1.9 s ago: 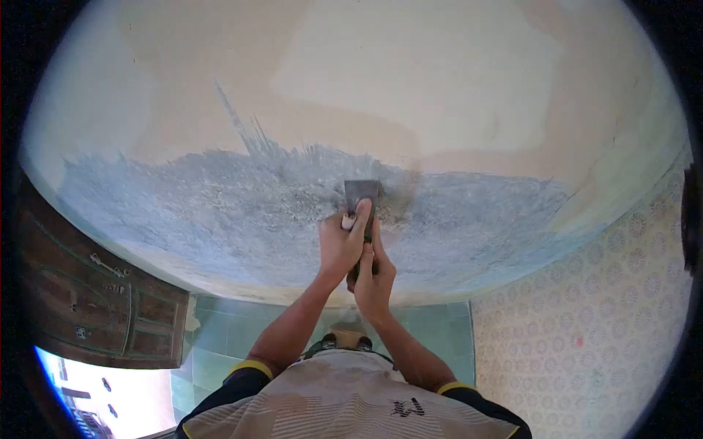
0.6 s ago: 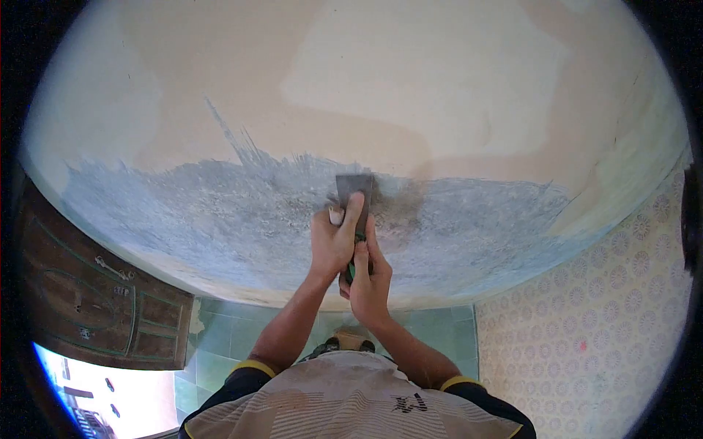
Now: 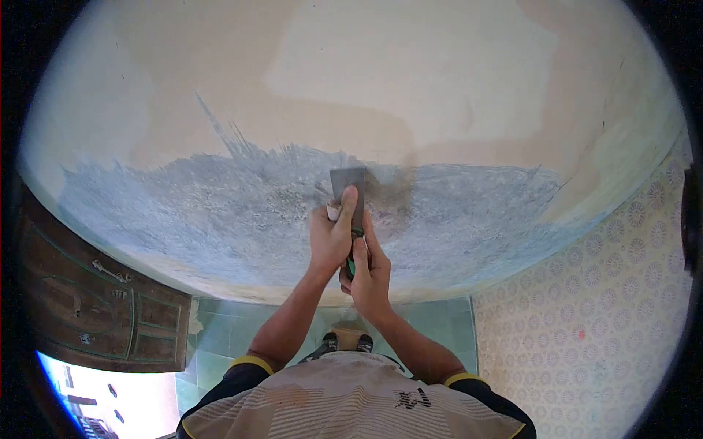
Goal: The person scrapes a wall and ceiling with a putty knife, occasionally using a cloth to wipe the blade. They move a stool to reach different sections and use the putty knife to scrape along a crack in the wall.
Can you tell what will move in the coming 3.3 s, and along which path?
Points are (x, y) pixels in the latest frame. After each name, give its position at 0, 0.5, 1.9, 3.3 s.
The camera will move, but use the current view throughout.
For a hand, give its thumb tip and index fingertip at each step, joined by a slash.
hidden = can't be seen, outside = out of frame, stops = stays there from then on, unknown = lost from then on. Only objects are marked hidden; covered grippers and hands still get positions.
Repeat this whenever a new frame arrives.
putty knife with green and black handle: (355, 223) (357, 204) (381, 219) (371, 185)
small folded beige cloth or sandpaper: (333, 211) (333, 190) (359, 207) (347, 173)
left hand: (353, 190)/(354, 216) (356, 174)/(357, 201) (377, 179)/(379, 206) (370, 152)/(363, 180)
right hand: (359, 239)/(362, 212) (363, 226)/(366, 200) (386, 233)/(386, 206) (380, 202)/(381, 173)

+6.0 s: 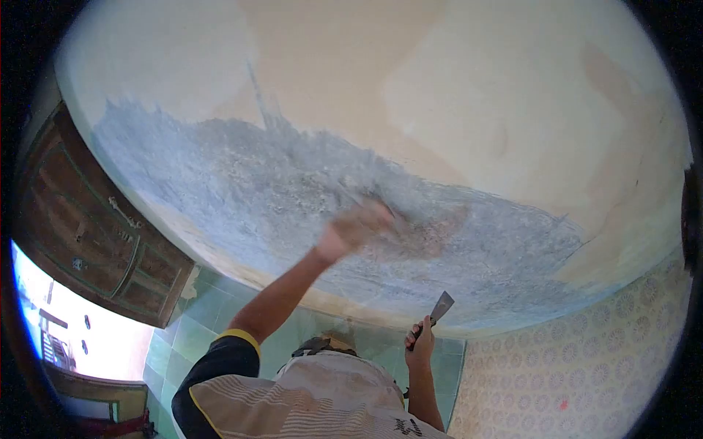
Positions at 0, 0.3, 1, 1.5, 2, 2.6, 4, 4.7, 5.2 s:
putty knife with green and black handle: (429, 320) (426, 328) (385, 299) (329, 236) (302, 197) (305, 189) (299, 200) stops
small folded beige cloth or sandpaper: hidden (278, 90) (320, 292) (287, 252) (291, 206) (299, 195) stops
left hand: (353, 208)/(359, 196) (291, 134)/(293, 123) (318, 293)/(319, 292) (300, 258)/(294, 243) (294, 193)/(305, 164) (313, 190)/(319, 164) (313, 202)/(317, 170) stops
right hand: (428, 318)/(421, 328) (425, 323)/(419, 331) (375, 314)/(377, 312) (326, 262)/(337, 240) (293, 221)/(319, 187) (289, 217)/(304, 194) (280, 238)/(319, 213) stops

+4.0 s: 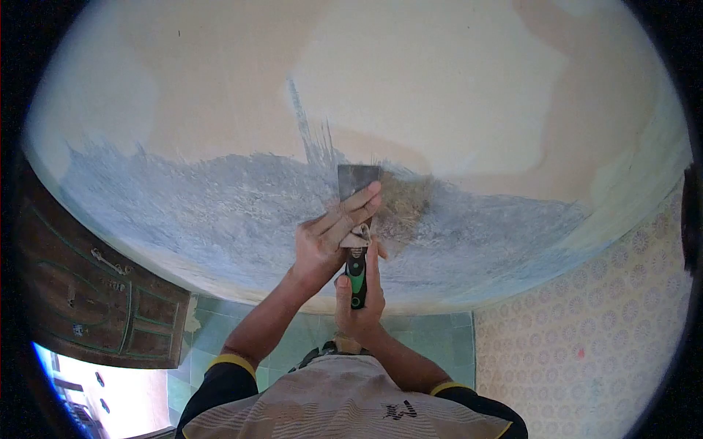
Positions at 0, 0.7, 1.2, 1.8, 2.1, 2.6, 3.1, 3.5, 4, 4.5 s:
putty knife with green and black handle: (357, 237) (357, 236) (355, 236) (348, 238) (350, 242) (352, 230) (354, 217) (354, 235) (353, 238) (365, 240)
small folded beige cloth or sandpaper: (355, 237) (356, 234) (355, 231) (347, 233) (350, 238) (351, 227) (352, 213) (351, 229) (343, 223) (362, 248)
left hand: (370, 235)/(378, 203) (369, 233)/(379, 204) (370, 236)/(378, 203) (370, 239)/(375, 206) (372, 239)/(377, 205) (372, 228)/(380, 196) (375, 222)/(376, 183) (371, 223)/(377, 190) (369, 223)/(374, 194) (372, 227)/(374, 208)
right hand: (345, 282)/(378, 245) (342, 277)/(374, 241) (339, 280)/(368, 244) (337, 282)/(367, 246) (339, 277)/(373, 243) (341, 269)/(373, 234) (341, 266)/(374, 227) (342, 268)/(378, 229) (349, 284)/(371, 240) (369, 276)/(375, 240)

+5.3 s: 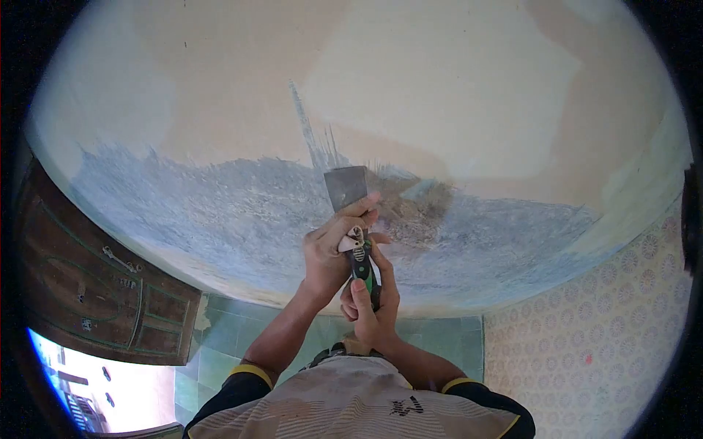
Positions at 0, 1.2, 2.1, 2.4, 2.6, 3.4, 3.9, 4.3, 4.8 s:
putty knife with green and black handle: (358, 239) (348, 238) (350, 230) (351, 241) (352, 226) (361, 243) (366, 234) (367, 243) (363, 244)
left hand: (370, 228)/(369, 217) (365, 233)/(361, 212) (358, 220)/(352, 222) (360, 221)/(351, 227) (363, 219)/(352, 224) (373, 235)/(366, 238) (375, 228)/(377, 216) (372, 228)/(368, 227) (374, 222)/(368, 225)
right hand: (358, 278)/(368, 241) (352, 275)/(360, 240) (351, 269)/(364, 234) (355, 273)/(364, 238) (358, 269)/(365, 232) (368, 282)/(371, 247) (370, 275)/(376, 241) stops

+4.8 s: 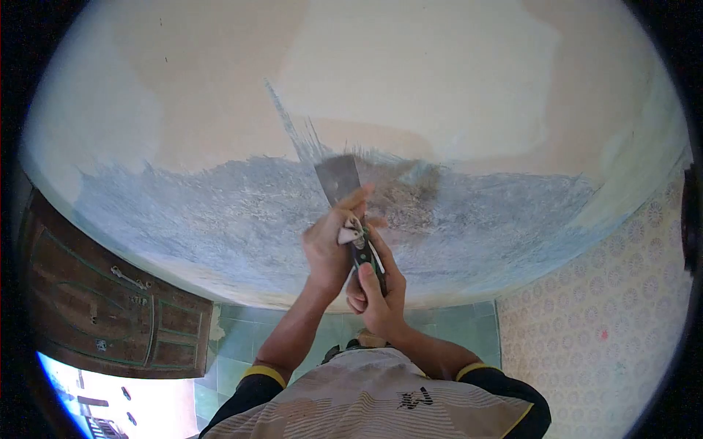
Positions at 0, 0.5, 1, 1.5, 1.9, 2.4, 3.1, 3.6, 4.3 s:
putty knife with green and black handle: (355, 230) (350, 212) (339, 203) (342, 234) (339, 237) (341, 228) (336, 209) (336, 215) (339, 236)
small folded beige cloth or sandpaper: (350, 230) (342, 208) (328, 197) (337, 230) (332, 236) (335, 227) (323, 205) (325, 213) (332, 236)
left hand: (364, 207)/(358, 211) (355, 200)/(359, 180) (344, 195)/(345, 166) (351, 211)/(346, 211) (348, 215)/(346, 215) (344, 204)/(341, 210) (346, 197)/(343, 195) (339, 207)/(342, 204) (346, 221)/(344, 213)
right hand: (367, 260)/(368, 224) (361, 250)/(363, 212) (351, 247)/(354, 210) (351, 265)/(353, 229) (346, 269)/(351, 234) (350, 258)/(350, 236) (351, 256)/(347, 242) (350, 266)/(347, 250) (355, 268)/(349, 256)

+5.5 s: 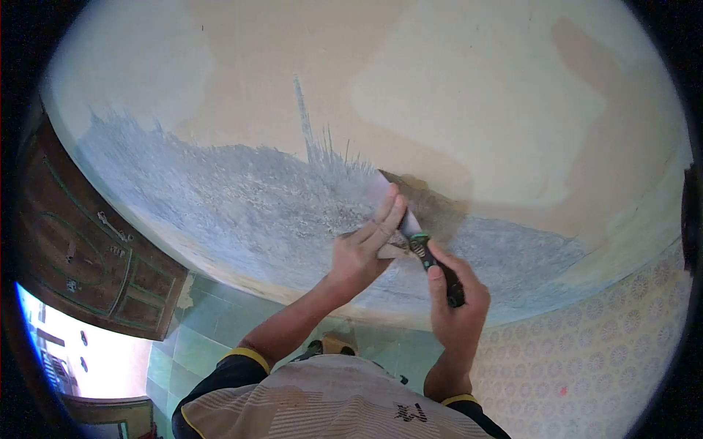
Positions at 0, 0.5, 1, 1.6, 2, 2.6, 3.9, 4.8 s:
putty knife with green and black handle: (416, 238) (380, 219) (399, 221) (385, 215) (434, 239) (381, 202) (419, 292) (436, 314)
small folded beige cloth or sandpaper: (392, 250) (360, 229) (371, 230) (361, 225) (397, 247) (354, 216) (400, 281) (399, 242)
left hand: (389, 242)/(392, 193) (372, 228)/(369, 177) (380, 221)/(388, 182) (371, 222)/(377, 178) (386, 233)/(405, 190) (363, 215)/(376, 167) (376, 277)/(408, 244) (374, 231)/(393, 188)
right hand: (422, 267)/(424, 244) (405, 253)/(407, 231) (423, 255)/(429, 238) (413, 257)/(421, 239) (441, 264)/(447, 254) (414, 242)/(419, 240) (426, 311)/(414, 311) (446, 331)/(429, 331)

